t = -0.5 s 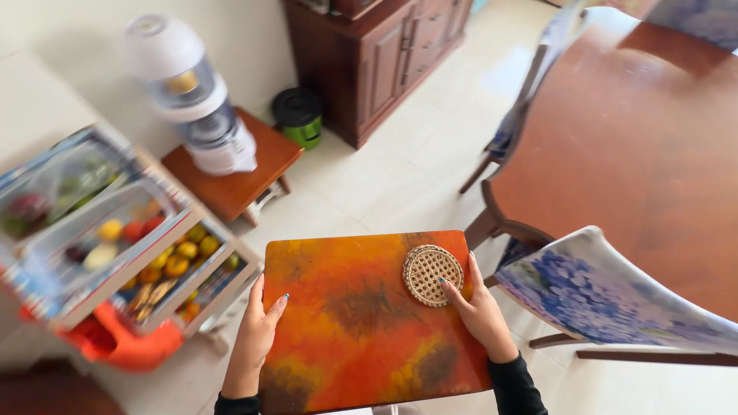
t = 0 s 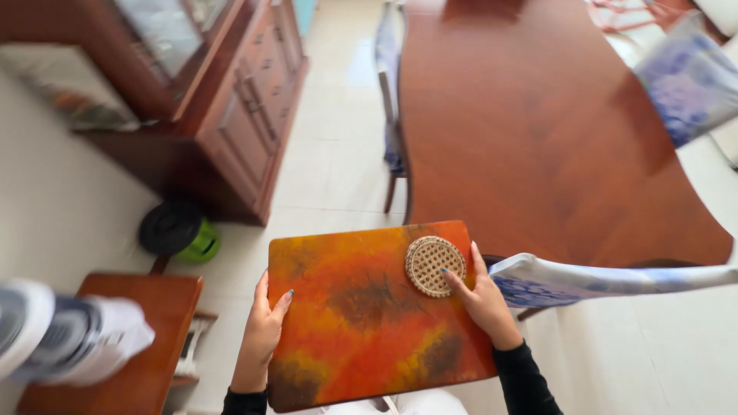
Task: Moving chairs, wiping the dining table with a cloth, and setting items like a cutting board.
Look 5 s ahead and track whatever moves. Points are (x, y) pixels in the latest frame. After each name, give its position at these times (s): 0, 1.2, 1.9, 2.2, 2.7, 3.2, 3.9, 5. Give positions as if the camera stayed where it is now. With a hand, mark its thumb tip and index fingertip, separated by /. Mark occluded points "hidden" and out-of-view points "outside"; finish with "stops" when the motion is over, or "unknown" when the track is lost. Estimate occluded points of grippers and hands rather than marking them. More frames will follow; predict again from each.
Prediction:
orange mottled rectangular placemat board: (375, 314) (465, 232) (463, 240) (470, 234) (499, 234) (499, 234) hidden hidden
round woven coaster: (436, 266) (511, 212) (509, 221) (529, 219) (529, 219) (529, 219) hidden hidden
left hand: (287, 294)/(273, 271) (428, 211)/(411, 206) (428, 221)/(412, 216) (428, 208)/(416, 200) (463, 191)/(473, 196) (449, 356)/(452, 371) outside unknown
right hand: (447, 275)/(477, 244) (517, 218)/(537, 218) (513, 225)/(536, 227) (532, 218)/(548, 223) (537, 283)/(539, 273) outside outside unknown

